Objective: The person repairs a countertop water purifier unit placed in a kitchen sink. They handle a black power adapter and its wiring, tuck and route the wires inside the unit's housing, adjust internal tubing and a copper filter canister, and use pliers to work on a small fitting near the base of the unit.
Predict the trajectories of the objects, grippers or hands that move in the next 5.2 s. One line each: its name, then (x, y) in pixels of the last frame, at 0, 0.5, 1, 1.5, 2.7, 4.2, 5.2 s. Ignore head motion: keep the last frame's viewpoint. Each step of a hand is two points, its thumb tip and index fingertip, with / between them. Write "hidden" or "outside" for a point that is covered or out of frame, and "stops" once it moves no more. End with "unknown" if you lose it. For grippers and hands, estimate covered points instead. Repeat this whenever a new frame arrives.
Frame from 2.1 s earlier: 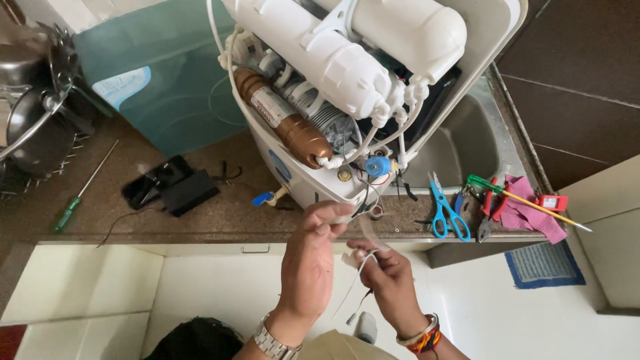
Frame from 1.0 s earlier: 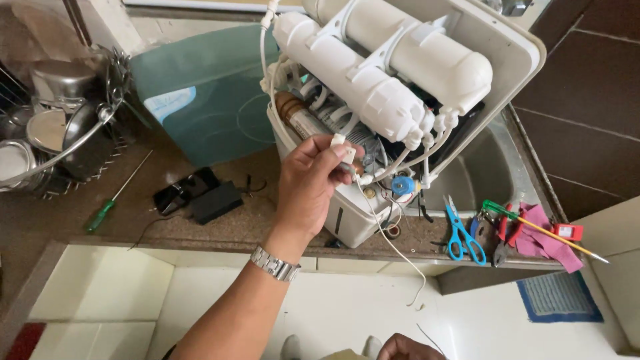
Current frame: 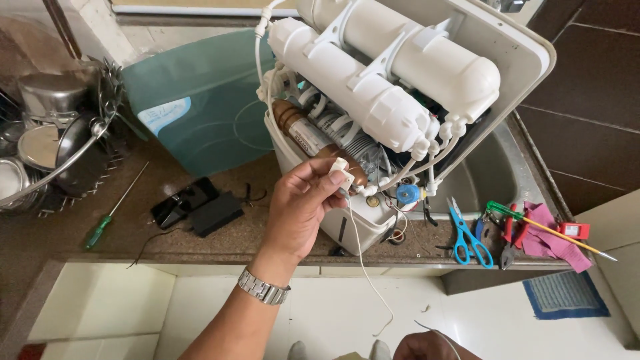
small white switch with white wire: (341, 176) (338, 182) (321, 190) (334, 196) (308, 181) (360, 268) (347, 277)
thin grey wire with connector: (440, 337) (400, 290) (368, 309) (362, 290) (394, 201) hidden hidden
left hand: (336, 176)/(344, 167) (333, 184)/(337, 176) (315, 191)/(319, 179) (331, 202)/(330, 187) (308, 183)/(307, 179) (338, 235)/(352, 236) (349, 273)/(346, 282)
right hand: (401, 348)/outside (402, 247)/(400, 235) (386, 232)/(379, 226) (376, 204)/(366, 206) (402, 248)/(382, 250) (371, 289)/(352, 266) (478, 225)/(493, 233)

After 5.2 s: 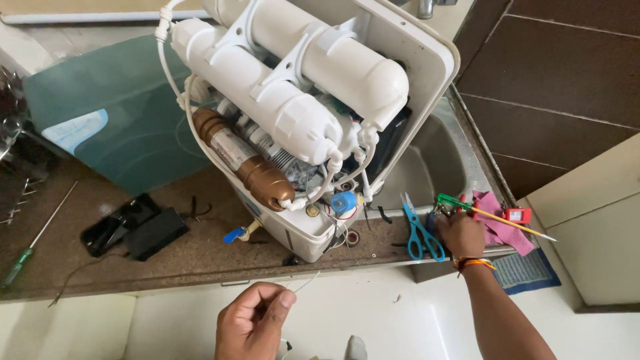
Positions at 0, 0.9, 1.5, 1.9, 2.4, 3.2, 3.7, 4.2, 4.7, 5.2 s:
small white switch with white wire: (290, 298) (290, 283) (276, 323) (256, 319) (242, 336) (236, 349) (234, 351) (224, 283) (228, 279) (232, 277)
blue-handled wire stripper: (436, 217) (445, 211) (472, 272) hidden hidden (188, 325) (186, 327) (182, 334) (187, 333) (178, 338)
left hand: (291, 294)/(290, 303) (290, 280)/(292, 290) (278, 251)/(282, 261) (259, 229)/(269, 231) (264, 243)/(274, 240) (239, 260)/(250, 260) (237, 262)/(250, 262) (241, 264)/(252, 266) (247, 269)/(259, 269) (253, 270)/(263, 269)
right hand: (435, 219)/(451, 225) (449, 223)/(456, 226) (458, 275)/(456, 277) unknown

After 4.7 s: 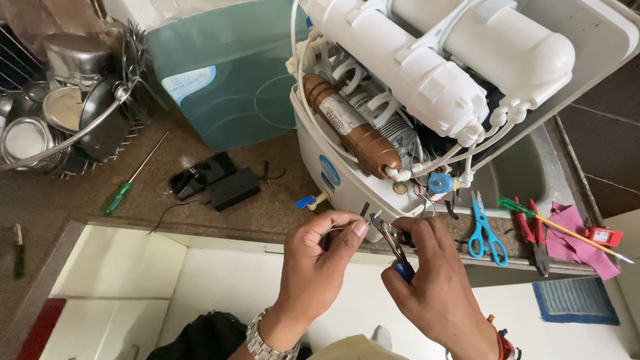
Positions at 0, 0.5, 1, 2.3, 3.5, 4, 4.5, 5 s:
small white switch with white wire: (338, 232) (343, 231) (347, 213) (380, 215) (377, 230) (381, 200) (382, 203) (384, 207)
blue-handled wire stripper: (395, 248) (396, 251) (391, 232) (452, 265) (438, 234) (420, 233) (414, 230) (411, 231)
left hand: (361, 225)/(365, 229) (368, 227)/(371, 229) (369, 213)/(369, 210) (385, 218)/(387, 228) (398, 219)/(395, 219) (396, 196)/(393, 201) (399, 197)/(396, 208) (401, 201)/(396, 212)
right hand: (393, 269)/(400, 224) (391, 273)/(397, 224) (390, 256)/(400, 216) (444, 277)/(452, 218) (416, 226)/(437, 201) (403, 250)/(421, 203) (404, 249)/(417, 208) (403, 253)/(415, 226)

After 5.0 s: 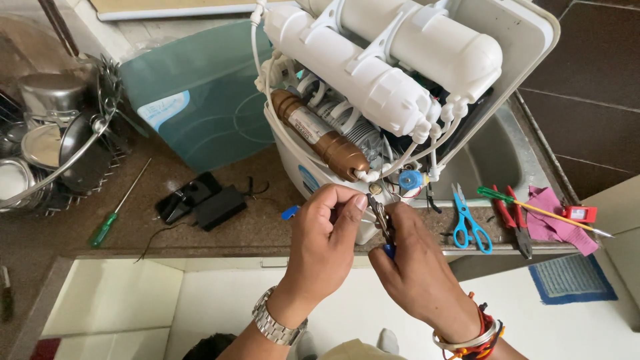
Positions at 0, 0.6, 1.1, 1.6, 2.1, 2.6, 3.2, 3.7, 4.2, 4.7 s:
small white switch with white wire: (350, 205) (352, 206) (359, 210) (360, 212) (364, 223) (366, 226) (370, 228) (376, 233) (374, 232) (372, 225)
blue-handled wire stripper: (384, 225) (384, 225) (388, 231) (495, 196) (408, 238) (416, 233) (401, 244) (407, 238) (404, 243) (397, 231)
left hand: (364, 198)/(362, 209) (366, 200)/(365, 210) (368, 207)/(370, 214) (352, 207)/(364, 221) (375, 215)/(376, 215) (379, 219)/(379, 220) (383, 214)/(383, 218) (383, 218)/(381, 224) (385, 220)/(382, 221) (382, 213)/(382, 214)
right hand: (379, 247)/(387, 220) (380, 250)/(387, 222) (384, 255)/(390, 230) (473, 210)/(480, 187) (402, 273)/(410, 195) (397, 261)/(403, 204) (390, 270)/(401, 209) (399, 265)/(395, 233) (395, 267)/(398, 227) (394, 259)/(398, 212)

